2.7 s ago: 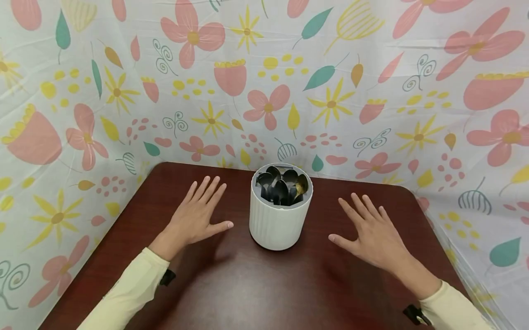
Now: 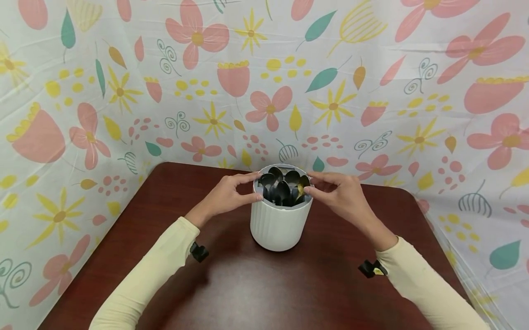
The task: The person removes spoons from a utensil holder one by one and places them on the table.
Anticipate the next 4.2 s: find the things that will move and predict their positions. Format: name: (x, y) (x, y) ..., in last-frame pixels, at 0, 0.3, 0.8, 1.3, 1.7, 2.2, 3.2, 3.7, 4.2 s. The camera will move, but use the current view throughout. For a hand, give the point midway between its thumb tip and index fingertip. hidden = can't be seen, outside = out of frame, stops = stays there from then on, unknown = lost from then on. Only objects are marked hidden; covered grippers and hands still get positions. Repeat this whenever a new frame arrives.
ornate gold spoon: (302, 188) (302, 188) (301, 189) (301, 189) (301, 189) (299, 185) (317, 158) (339, 162) (345, 179)
right hand: (315, 183) (314, 182) (315, 184) (315, 184) (316, 181) (317, 172) (344, 130) (365, 133) (367, 152)

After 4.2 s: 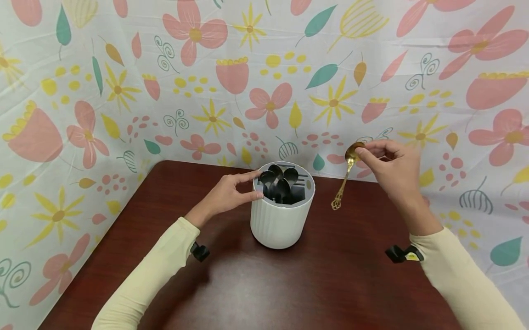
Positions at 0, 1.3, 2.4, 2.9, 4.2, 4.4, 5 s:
ornate gold spoon: (345, 177) (330, 214) (324, 223) (322, 223) (318, 228) stops
right hand: (368, 149) (344, 189) (337, 199) (337, 201) (331, 206) stops

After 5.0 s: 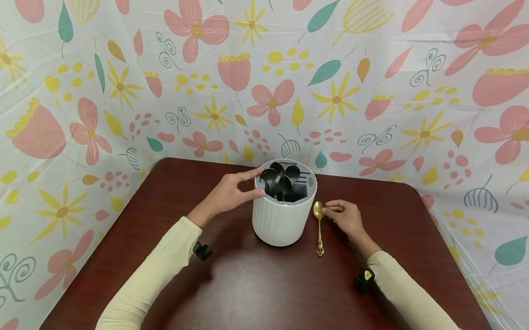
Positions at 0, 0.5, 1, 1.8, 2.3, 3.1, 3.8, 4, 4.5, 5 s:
right hand: (332, 207) (333, 210) (336, 208) (344, 179) (330, 160) (307, 163) (303, 172) (304, 172) (307, 172) (310, 167)

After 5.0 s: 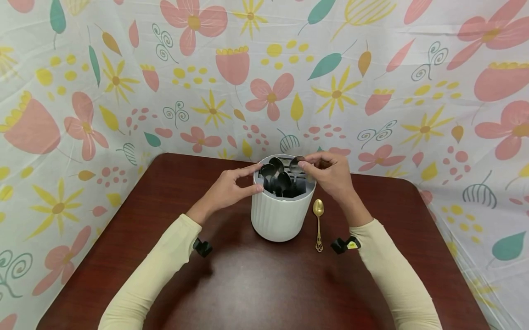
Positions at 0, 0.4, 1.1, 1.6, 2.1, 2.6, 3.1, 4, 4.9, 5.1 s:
silver spoon: (294, 172) (298, 167) (307, 150) (322, 143) (348, 148) (357, 166) (348, 187) (343, 211) (338, 218) (337, 218)
right hand: (310, 163) (315, 152) (331, 123) (351, 111) (375, 119) (380, 141) (368, 164) (358, 187) (351, 196) (350, 197)

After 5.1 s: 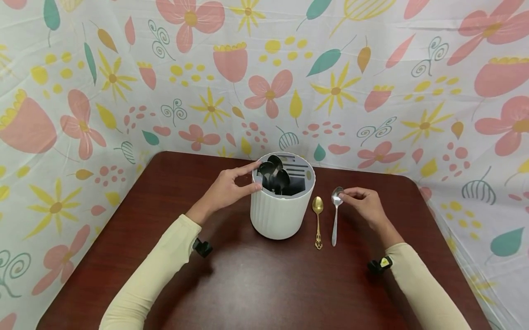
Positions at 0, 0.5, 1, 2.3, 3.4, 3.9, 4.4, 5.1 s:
right hand: (350, 195) (347, 197) (345, 200) (347, 204) (342, 168) (324, 168) (308, 172) (296, 176)

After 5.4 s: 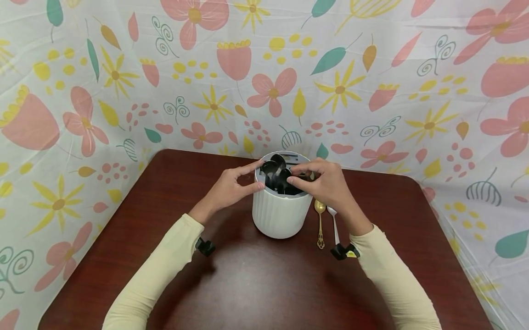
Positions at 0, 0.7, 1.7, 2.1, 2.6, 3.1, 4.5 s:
large silver spoon: (284, 179) (286, 179) (287, 176) (289, 173) (292, 167) (301, 156) (366, 173)
right hand: (298, 176) (299, 177) (303, 169) (307, 163) (315, 146) (330, 127) (389, 142)

